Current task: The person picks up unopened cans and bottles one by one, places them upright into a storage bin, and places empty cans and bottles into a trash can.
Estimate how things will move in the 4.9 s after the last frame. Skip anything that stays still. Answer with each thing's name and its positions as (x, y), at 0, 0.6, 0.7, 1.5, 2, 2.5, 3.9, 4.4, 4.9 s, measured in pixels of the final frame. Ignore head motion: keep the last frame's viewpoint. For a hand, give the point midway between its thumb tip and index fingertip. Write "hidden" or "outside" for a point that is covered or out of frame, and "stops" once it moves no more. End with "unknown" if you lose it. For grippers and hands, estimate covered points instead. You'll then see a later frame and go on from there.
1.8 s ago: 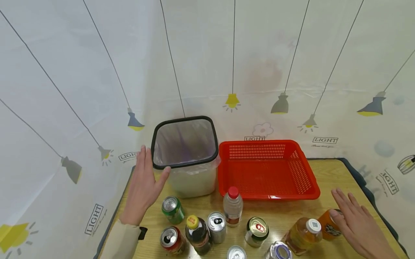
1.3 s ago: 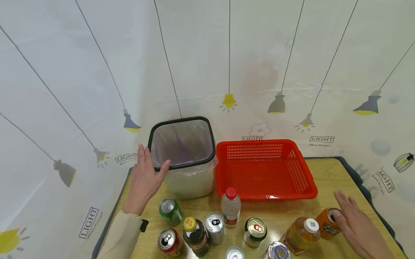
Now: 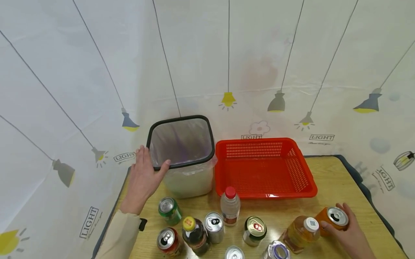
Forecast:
orange soda can: (331, 221) (334, 219) (336, 218) (347, 197) (327, 168) (275, 138) (194, 139) hidden hidden
right hand: (329, 206) (330, 209) (332, 208) (344, 187) (323, 160) (272, 131) (193, 139) (194, 145) (207, 139)

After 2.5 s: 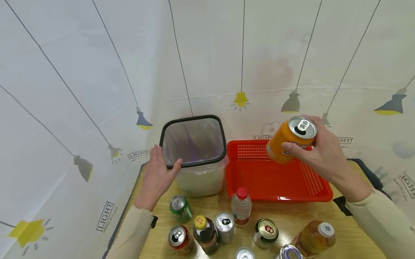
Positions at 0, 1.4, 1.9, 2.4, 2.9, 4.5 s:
orange soda can: (291, 140) (207, 139) hidden hidden hidden hidden
right hand: (286, 133) (205, 139) (206, 144) (219, 139) (250, 149) (285, 235)

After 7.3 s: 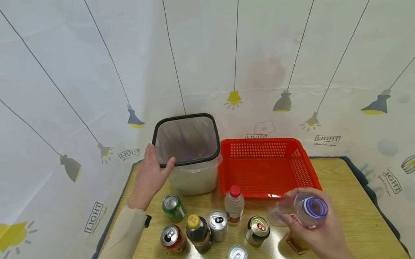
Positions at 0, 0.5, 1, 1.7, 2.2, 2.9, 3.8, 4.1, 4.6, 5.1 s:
clear plastic bottle with purple neck: (298, 212) (288, 190) (272, 161) (221, 125) (200, 132) (203, 151) hidden hidden hidden hidden
right hand: (287, 201) (278, 180) (264, 151) (217, 117) (196, 127) (198, 146) (230, 137) (248, 147) (289, 163) (312, 183)

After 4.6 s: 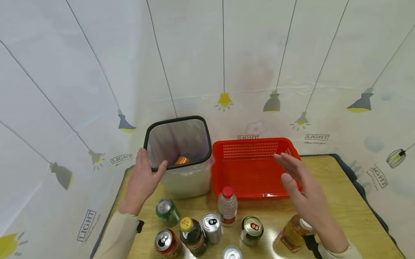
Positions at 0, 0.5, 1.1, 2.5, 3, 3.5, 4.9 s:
amber tea bottle with white cap: (295, 233) (295, 233) (295, 233) (298, 231) (303, 230) (315, 197) (279, 144)
left hand: (157, 154) (157, 154) (157, 154) (143, 193) (147, 196) (150, 196) (155, 197)
right hand: (277, 162) (300, 181) (305, 199) (289, 217) (295, 214) (306, 186) (276, 134)

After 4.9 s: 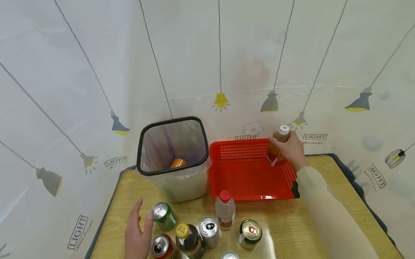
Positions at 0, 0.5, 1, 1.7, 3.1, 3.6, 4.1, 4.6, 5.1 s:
amber tea bottle with white cap: (278, 145) (274, 153) stops
cola bottle with yellow cap: (189, 241) (189, 241) (189, 241) (189, 241) (189, 241) (189, 239) (189, 240) (174, 241) (169, 219)
left hand: (150, 202) (150, 204) (151, 206) (154, 207) (189, 222) (201, 223) (199, 224) (185, 226) (182, 206)
right hand: (274, 135) (271, 144) (268, 147) (278, 140) (291, 190) unknown

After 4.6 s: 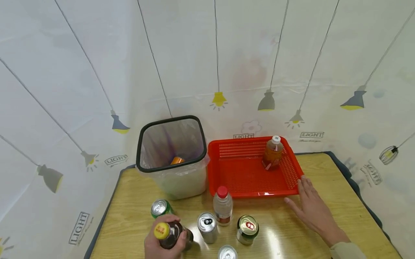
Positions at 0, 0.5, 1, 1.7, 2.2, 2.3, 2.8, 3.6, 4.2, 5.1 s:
cola bottle with yellow cap: (173, 235) (167, 212) (213, 163) (227, 163) (227, 169) (228, 169) (227, 171) stops
left hand: (183, 221) (179, 199) (224, 155) (237, 155) (236, 162) (236, 162) (236, 163) (234, 167) (230, 163) (214, 182)

